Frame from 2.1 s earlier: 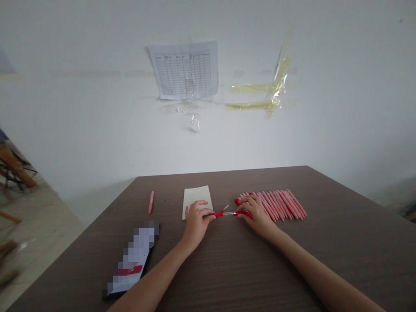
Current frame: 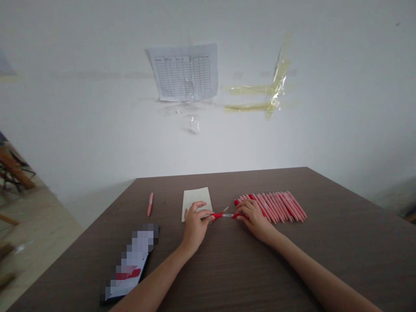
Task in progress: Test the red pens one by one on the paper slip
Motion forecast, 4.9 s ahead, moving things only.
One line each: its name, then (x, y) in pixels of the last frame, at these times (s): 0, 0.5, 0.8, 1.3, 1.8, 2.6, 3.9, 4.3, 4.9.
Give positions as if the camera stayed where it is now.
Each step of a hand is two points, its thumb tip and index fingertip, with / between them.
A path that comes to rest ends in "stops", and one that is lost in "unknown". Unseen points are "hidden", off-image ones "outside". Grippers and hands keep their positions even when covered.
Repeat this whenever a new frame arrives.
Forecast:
red pen grip section: (217, 215) (217, 214) (217, 214) (216, 214) (216, 214) (216, 214) (218, 216) (218, 214) (222, 207)

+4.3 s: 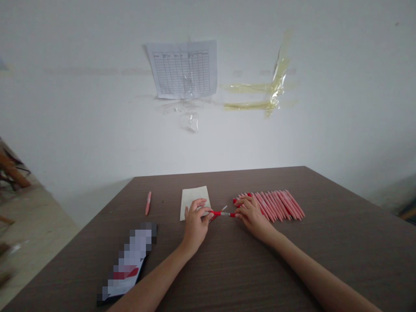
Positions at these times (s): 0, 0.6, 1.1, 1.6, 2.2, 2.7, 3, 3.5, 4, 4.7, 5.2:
red pen with clear barrel: (229, 214) (232, 209) (234, 206) (240, 201) (245, 201) (245, 202) (245, 202) (245, 203) (239, 209) (231, 215) (231, 215)
red pen grip section: (216, 213) (221, 206) (223, 202) (229, 197) (234, 200) (233, 201) (234, 202) (233, 204) (228, 211) (220, 215) (220, 215)
left hand: (211, 213)/(213, 213) (211, 219)/(210, 213) (210, 221)/(211, 221) (207, 213)/(209, 214) (202, 210)/(204, 211) (203, 210)/(205, 212) (202, 211)/(205, 213) (202, 212)/(206, 213) (206, 212)/(209, 214) (208, 214)/(212, 216) (210, 214)/(212, 216)
right hand: (237, 214)/(235, 216) (242, 208)/(240, 209) (243, 207)/(242, 207) (249, 201)/(247, 203) (254, 200)/(252, 201) (253, 200)/(251, 202) (253, 201)/(251, 202) (254, 202)/(252, 202) (249, 206)/(247, 206) (240, 213)/(239, 215) (240, 213)/(238, 215)

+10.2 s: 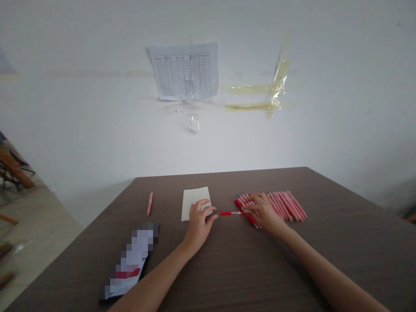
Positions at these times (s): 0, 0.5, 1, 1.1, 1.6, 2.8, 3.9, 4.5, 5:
left hand: (213, 214)/(215, 210) (206, 216)/(208, 217) (208, 215)/(209, 217) (209, 213)/(210, 215) (213, 213)/(212, 216) (216, 216)/(217, 219) stops
right hand: (245, 210)/(243, 212) (247, 209)/(245, 211) (247, 210)/(245, 212) (247, 210)/(244, 212) (246, 211)/(243, 213) (244, 211)/(242, 211) (241, 214)/(240, 217) (239, 221)/(239, 217) (240, 215)/(235, 210)

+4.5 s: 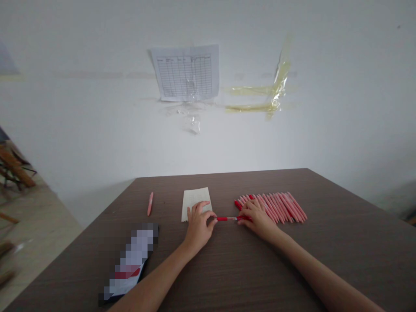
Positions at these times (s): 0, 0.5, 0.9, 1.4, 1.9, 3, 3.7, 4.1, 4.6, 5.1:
red pen with clear barrel: (233, 218) (233, 217) (233, 216) (233, 215) (232, 213) (231, 214) (232, 216) (232, 213) (232, 217) (236, 210)
right hand: (238, 222)/(239, 218) (240, 216)/(235, 211) (240, 217)/(238, 216) (240, 217)/(239, 214) (241, 216)/(240, 211) (241, 214)/(240, 214) (241, 214)/(240, 217) (240, 217)/(239, 213) (241, 215)/(239, 219) (244, 209)/(243, 207)

